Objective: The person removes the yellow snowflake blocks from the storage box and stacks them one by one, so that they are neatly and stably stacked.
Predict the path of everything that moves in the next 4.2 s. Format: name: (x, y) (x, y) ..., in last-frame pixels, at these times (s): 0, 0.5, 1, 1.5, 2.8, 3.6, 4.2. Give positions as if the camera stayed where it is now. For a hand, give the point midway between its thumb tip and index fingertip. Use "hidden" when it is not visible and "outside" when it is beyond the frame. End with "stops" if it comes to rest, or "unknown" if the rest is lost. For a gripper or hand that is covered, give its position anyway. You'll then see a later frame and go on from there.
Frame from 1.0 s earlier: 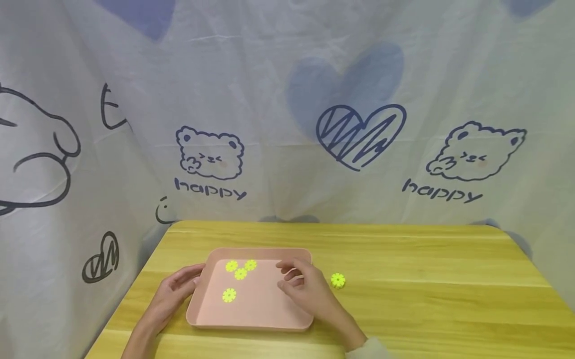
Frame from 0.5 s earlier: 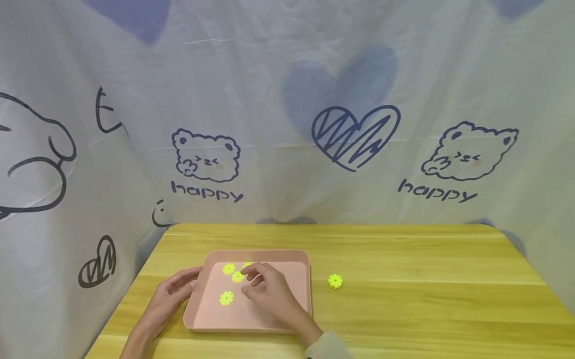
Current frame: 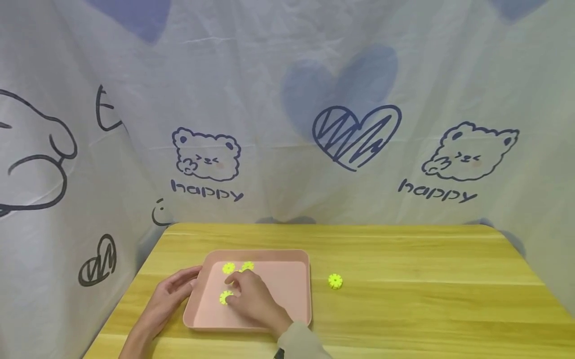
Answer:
yellow snowflake block: (226, 298) (228, 297) (234, 290) (247, 287) (297, 276) (320, 274) (330, 270)
right hand: (229, 287) (231, 292) (234, 284) (246, 280) (294, 268) (314, 269) (324, 267)

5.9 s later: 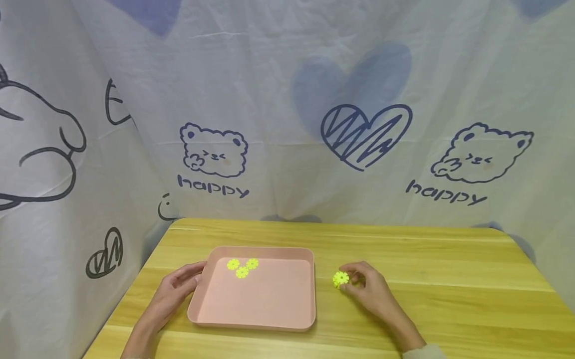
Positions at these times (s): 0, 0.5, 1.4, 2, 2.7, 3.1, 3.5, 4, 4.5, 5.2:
right hand: (335, 274) (334, 275) (333, 275) (333, 275) (333, 275) (333, 275) (335, 268) (314, 262) (279, 262) (252, 259)

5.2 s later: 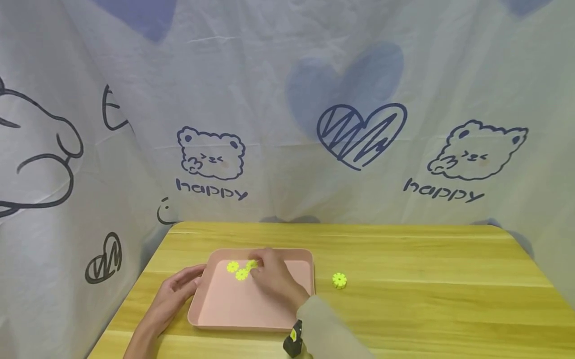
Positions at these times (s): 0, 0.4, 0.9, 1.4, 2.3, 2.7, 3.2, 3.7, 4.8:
yellow snowflake block: (252, 265) (252, 267) (250, 271) (252, 272) (268, 267) (281, 270) (294, 274) (309, 276) (329, 270)
right hand: (252, 260) (253, 265) (251, 265) (253, 265) (266, 259) (280, 261) (290, 265) (305, 267) (322, 268)

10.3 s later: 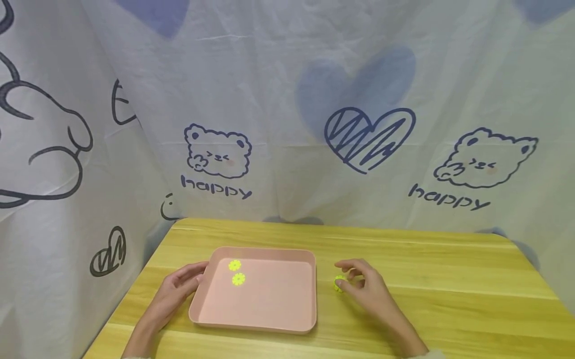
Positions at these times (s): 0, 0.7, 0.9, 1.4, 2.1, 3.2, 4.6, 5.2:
yellow snowflake block: (238, 279) (238, 279) (238, 279) (238, 279) (238, 278) (248, 272) (291, 271) (311, 275)
right hand: (331, 269) (289, 267) (279, 264) (256, 262) (242, 271) (246, 267) (287, 266) (304, 272)

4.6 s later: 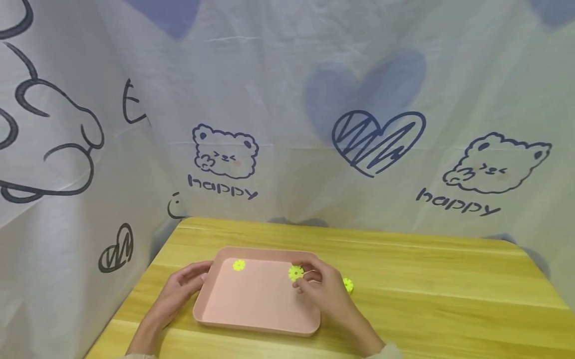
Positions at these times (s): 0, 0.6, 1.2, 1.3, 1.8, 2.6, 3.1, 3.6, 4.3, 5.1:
yellow snowflake block: (296, 273) (316, 278) (331, 273) (333, 273) (341, 273) (349, 279) (347, 283) stops
right hand: (292, 268) (309, 274) (325, 271) (328, 270) (336, 270) (344, 273) (342, 278) (341, 279) (341, 279) (336, 270)

